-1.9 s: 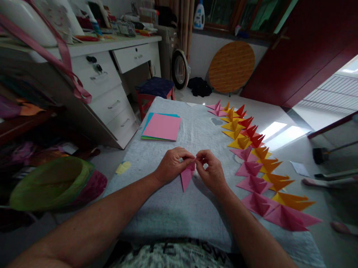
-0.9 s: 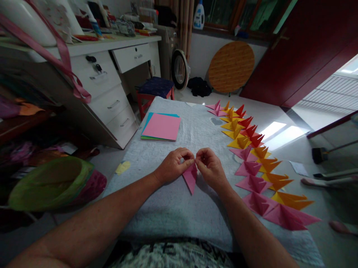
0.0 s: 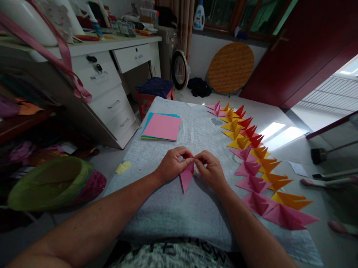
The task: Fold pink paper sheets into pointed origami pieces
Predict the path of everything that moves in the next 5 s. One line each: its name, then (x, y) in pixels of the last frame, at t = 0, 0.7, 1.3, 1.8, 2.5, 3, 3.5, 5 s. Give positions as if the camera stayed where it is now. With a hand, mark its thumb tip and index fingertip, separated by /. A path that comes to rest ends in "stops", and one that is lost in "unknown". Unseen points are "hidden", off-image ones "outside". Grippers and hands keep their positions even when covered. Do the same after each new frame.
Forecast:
pink origami piece: (187, 176) (187, 175) (185, 174) (185, 172) (184, 168) (185, 176) (191, 165) (194, 164)
left hand: (193, 159)/(192, 161) (193, 159)/(195, 163) (188, 156)/(193, 156) (182, 170)/(185, 167) (183, 160)/(185, 162) (181, 162)/(186, 157) (184, 150)/(190, 153) (189, 154)/(187, 158)
right hand: (196, 160)/(195, 164) (196, 161)/(189, 153) (192, 166)/(186, 155) (195, 159)/(191, 156) (194, 164)/(191, 155) (194, 167)/(187, 162) (195, 160)/(193, 161) (193, 159)/(192, 159)

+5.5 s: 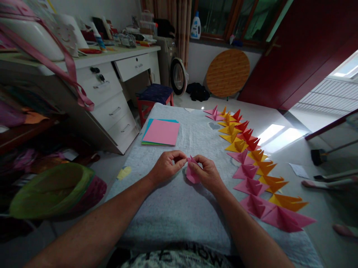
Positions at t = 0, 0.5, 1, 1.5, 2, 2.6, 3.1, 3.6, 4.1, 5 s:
pink origami piece: (192, 171) (192, 174) (192, 176) (193, 179) (196, 174) (192, 159) (189, 162) (188, 159) (192, 146) (216, 123)
left hand: (187, 161)/(188, 164) (188, 163)/(188, 167) (186, 165)/(187, 169) (187, 166)/(187, 170) (196, 169)/(192, 173) (189, 159)/(189, 158) (192, 160)/(191, 156) (190, 158)/(192, 155) (186, 154)/(185, 146) (188, 161)/(187, 150)
right hand: (189, 163)/(191, 168) (191, 162)/(191, 165) (191, 163)/(190, 165) (192, 164)/(192, 168) (196, 160)/(196, 158) (195, 160)/(196, 159) (193, 162)/(191, 163) (198, 163)/(195, 161) (200, 156)/(192, 148) (211, 128)/(215, 125)

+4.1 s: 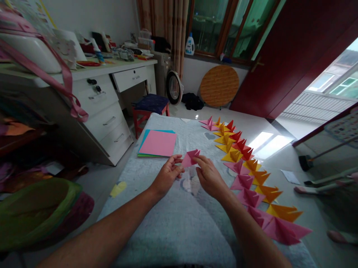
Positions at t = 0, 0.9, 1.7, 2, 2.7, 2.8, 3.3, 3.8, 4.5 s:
pink origami piece: (191, 159) (212, 134) stops
left hand: (184, 166)/(182, 158) (186, 174)/(185, 162) (187, 176)/(186, 163) (187, 176)/(186, 164) (187, 176)/(188, 171) (184, 173)/(186, 172) (166, 162)/(163, 154) (167, 162)/(164, 154) (171, 152)/(172, 156)
right hand: (198, 168)/(190, 160) (207, 139)/(210, 135) (206, 135)/(211, 132) (207, 135)/(211, 133) (204, 139)/(206, 133) (196, 141)/(196, 137) (174, 159)/(172, 151) (175, 154)/(171, 154) (180, 152)/(176, 153)

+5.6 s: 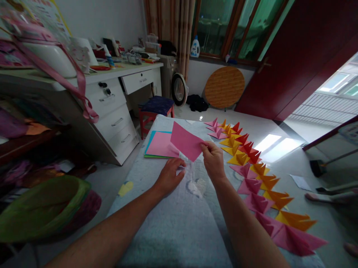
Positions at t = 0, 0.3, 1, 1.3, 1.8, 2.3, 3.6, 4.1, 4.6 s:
pink square paper sheet: (186, 141) (196, 157) (198, 171) (196, 171) (196, 171) (196, 172) (193, 176) stops
left hand: (184, 172)/(186, 168) (181, 171)/(185, 167) (175, 157)/(180, 158) (176, 157)/(179, 156) (177, 157)/(181, 153) (171, 141)/(155, 130) (154, 142)/(153, 134) (155, 140)/(156, 135) (167, 159)/(169, 148)
right hand: (202, 144)/(199, 147) (212, 162)/(207, 161) (217, 182)/(211, 178) (215, 184)/(208, 179) (215, 184)/(208, 180) (215, 185)/(208, 180) (173, 151)/(176, 144) (176, 152)/(175, 148) (172, 157)/(173, 153)

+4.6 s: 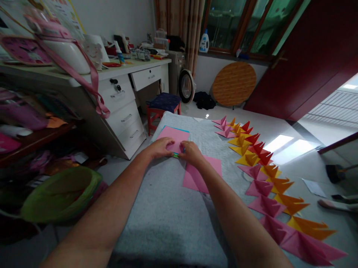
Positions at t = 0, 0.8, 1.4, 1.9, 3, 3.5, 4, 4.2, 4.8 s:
right hand: (179, 154)/(180, 150) (183, 147)/(181, 148) (176, 155)/(179, 148) (180, 148)/(178, 146) (195, 158)/(192, 152) (197, 178)/(194, 175) stops

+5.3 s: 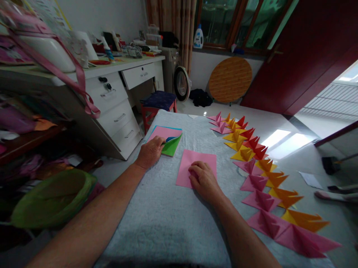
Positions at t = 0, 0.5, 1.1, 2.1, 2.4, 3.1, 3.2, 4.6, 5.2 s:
left hand: (162, 145)/(165, 144) (163, 146)/(168, 144) (163, 147)/(168, 143) (163, 147)/(167, 142) (162, 147)/(167, 142) (162, 146)/(167, 138) (162, 146)/(166, 138) (165, 153)/(169, 152) (176, 158)/(179, 151)
right hand: (192, 175)/(188, 173) (191, 175)/(187, 172) (191, 175)/(188, 172) (191, 175)/(188, 172) (192, 175)/(188, 172) (191, 175)/(188, 172) (192, 175)/(188, 172) (192, 175)/(188, 172) (199, 168)/(196, 164)

